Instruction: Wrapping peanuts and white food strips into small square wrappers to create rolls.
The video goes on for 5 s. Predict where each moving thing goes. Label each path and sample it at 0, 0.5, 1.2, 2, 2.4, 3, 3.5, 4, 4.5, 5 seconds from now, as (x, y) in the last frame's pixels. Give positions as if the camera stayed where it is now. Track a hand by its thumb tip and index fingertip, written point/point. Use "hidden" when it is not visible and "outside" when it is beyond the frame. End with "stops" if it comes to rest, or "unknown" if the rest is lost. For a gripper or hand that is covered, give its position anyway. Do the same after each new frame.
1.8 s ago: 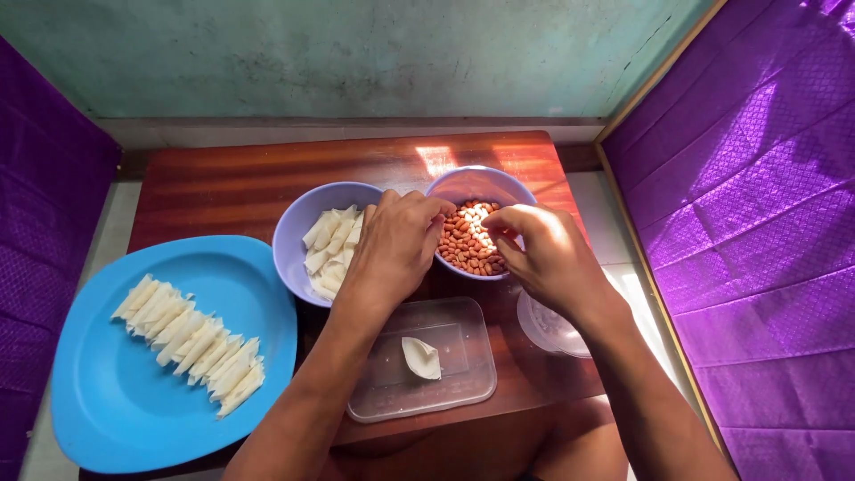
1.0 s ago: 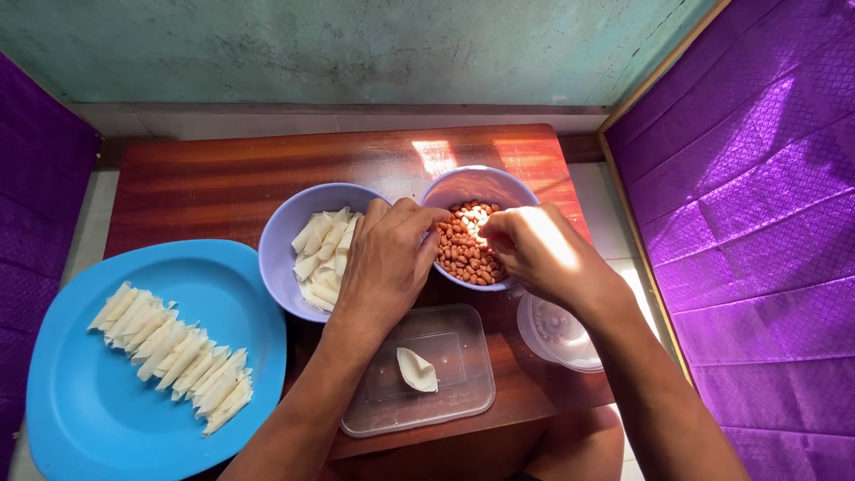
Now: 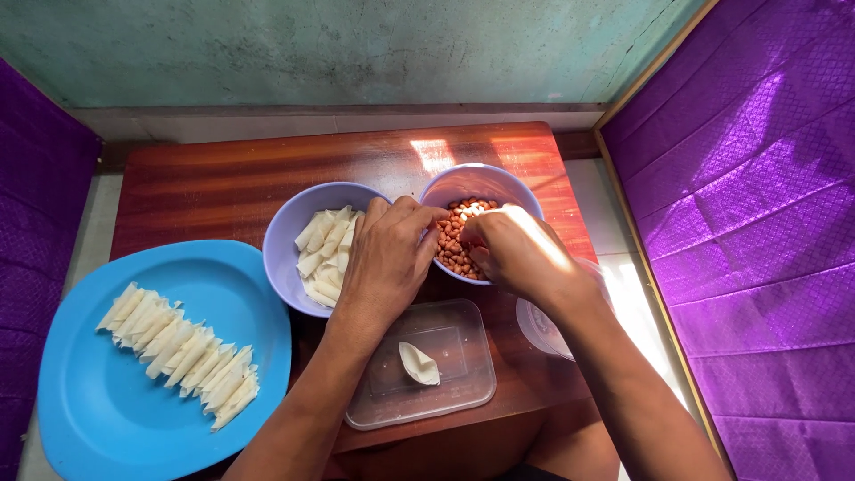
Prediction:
small white wrapper: (418, 363) (418, 363) (415, 370) (422, 348) (422, 344) (423, 361) stops
left hand: (435, 234)/(444, 221) (440, 235)/(445, 223) (398, 403)/(405, 396) (419, 390)/(417, 355) (409, 371)/(414, 367) (417, 394)/(417, 389) (415, 395)/(417, 380) (414, 393)/(414, 384) (418, 392)/(420, 386) (419, 393)/(421, 386)
right hand: (478, 256)/(472, 254) (480, 248)/(474, 243) (434, 404)/(421, 387) (435, 375)/(424, 367) (435, 382)/(426, 374) (433, 390)/(421, 387) (429, 396)/(424, 382) (431, 400)/(420, 386) (427, 387)/(422, 384) (427, 386)/(424, 384)

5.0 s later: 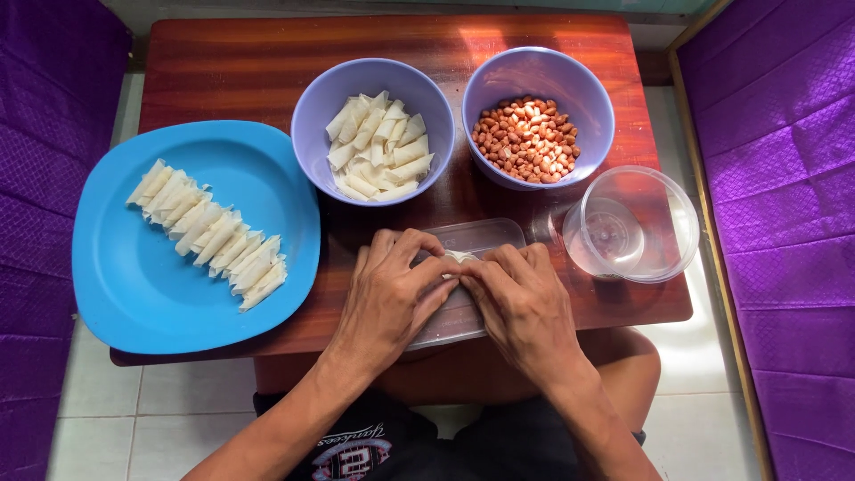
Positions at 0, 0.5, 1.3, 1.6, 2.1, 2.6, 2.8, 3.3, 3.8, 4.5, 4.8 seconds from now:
right hand: (465, 272)/(462, 272) (467, 275)/(464, 270) (472, 275)/(472, 270) (473, 277)/(466, 273) (468, 276)/(477, 270) (473, 278)/(474, 276) (472, 267)/(479, 275) (472, 274)/(469, 270) (480, 280)/(482, 280) (467, 269)/(466, 270) (466, 265)/(471, 269)

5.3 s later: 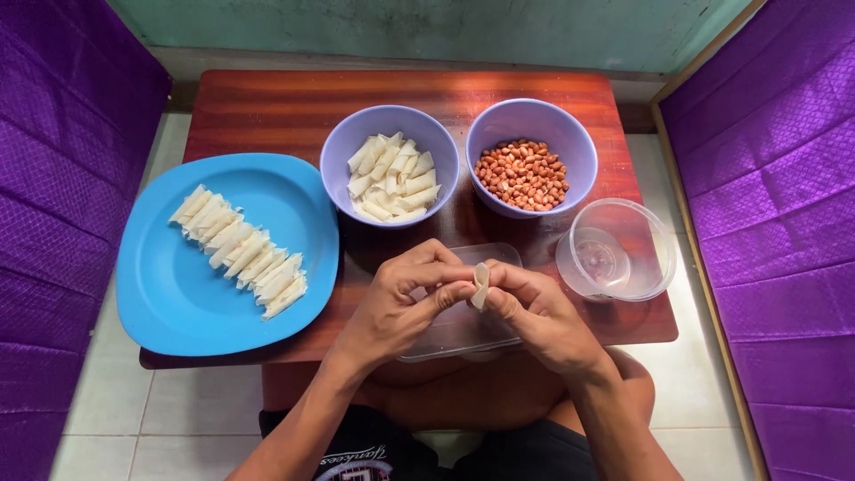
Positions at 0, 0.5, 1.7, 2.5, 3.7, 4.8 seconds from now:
small white wrapper: (480, 285) (470, 276) (447, 275) (448, 280) (455, 282) (460, 286)
left hand: (470, 289)/(487, 278) (471, 289)/(472, 284) (458, 285)/(453, 286) (454, 294)/(456, 283) (446, 291)/(455, 278) (451, 296)/(463, 274)
right hand: (485, 288)/(475, 305) (478, 279)/(464, 291) (453, 297)/(455, 275) (463, 288)/(455, 282) (461, 292)/(460, 286) (462, 294)/(464, 270)

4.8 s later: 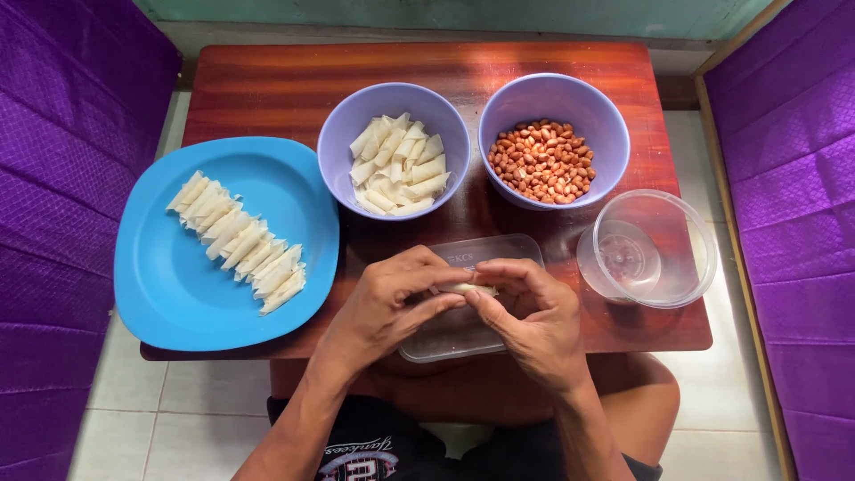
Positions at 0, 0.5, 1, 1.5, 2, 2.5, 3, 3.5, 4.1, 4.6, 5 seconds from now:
small white wrapper: (469, 289) (472, 290) (459, 284) (348, 319) (198, 265) (209, 252) (218, 252) stops
left hand: (459, 300)/(473, 278) (462, 299)/(471, 290) (446, 305)/(457, 283) (335, 336)/(341, 317) (178, 290)/(173, 276) (210, 268)/(212, 257) (210, 262)/(213, 258) (215, 267)/(213, 256) stops
right hand: (472, 296)/(474, 270) (466, 302)/(470, 284) (471, 300)/(469, 285) (376, 333)/(360, 314) (243, 266)/(223, 258) (210, 243)/(219, 245) (225, 239)/(236, 243) (233, 244)/(230, 238) (236, 247)/(237, 242) (228, 237)/(238, 243) (224, 235)/(232, 243)

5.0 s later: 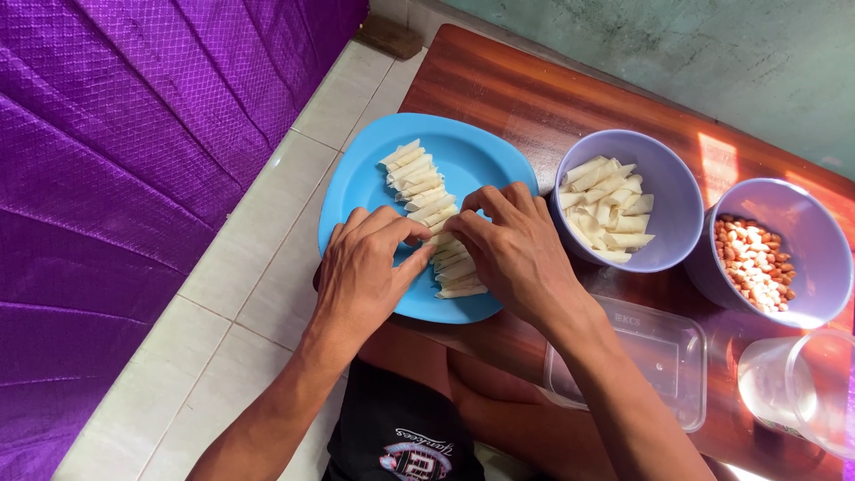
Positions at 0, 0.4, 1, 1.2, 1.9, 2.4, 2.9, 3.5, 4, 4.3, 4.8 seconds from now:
small white wrapper: hidden hidden hidden hidden hidden hidden hidden (641, 237) (690, 346) (712, 370) (672, 371)
left hand: (429, 248)/(425, 239) (429, 252)/(427, 236) (427, 245)/(426, 240) (428, 250)/(428, 237) (550, 258)/(547, 246) (635, 244)/(646, 232) (602, 211)/(610, 211) (640, 242)/(660, 229) (695, 339)/(712, 316) (705, 382)/(706, 359) (668, 364)/(672, 362)
right hand: (458, 225)/(459, 235) (462, 229)/(461, 238) (463, 229)/(463, 235) (465, 230)/(462, 236) (630, 304)/(640, 279) (625, 323)/(634, 301) (624, 323)/(634, 300) (650, 305)/(656, 282) (654, 352)/(726, 326) (707, 379)/(744, 343) (665, 380)/(686, 377)

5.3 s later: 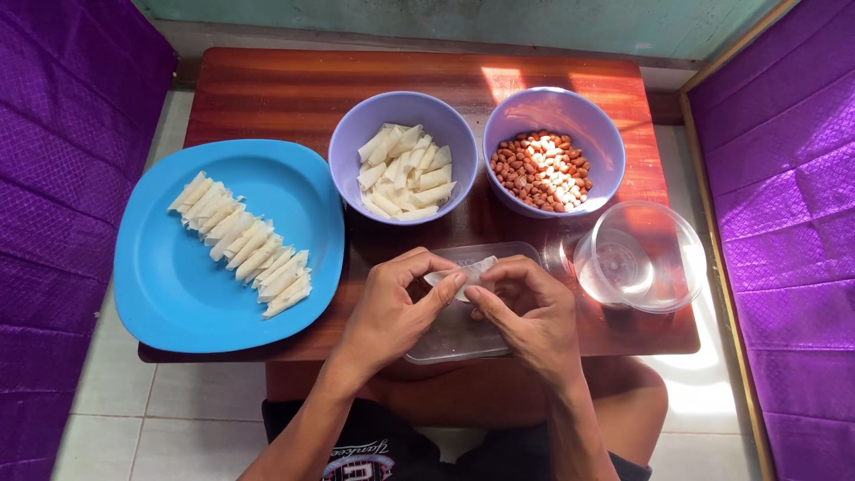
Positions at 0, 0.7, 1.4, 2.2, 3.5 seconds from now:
small white wrapper: (461, 275) (465, 278) (476, 280) stops
left hand: (462, 278)/(466, 279) (449, 277)/(460, 273) (450, 301)/(455, 286) (454, 301)/(456, 272) (453, 292)/(456, 279)
right hand: (474, 291)/(481, 276) (485, 284)/(478, 273) (472, 310)/(473, 288) (483, 302)/(508, 271) (477, 296)/(483, 266)

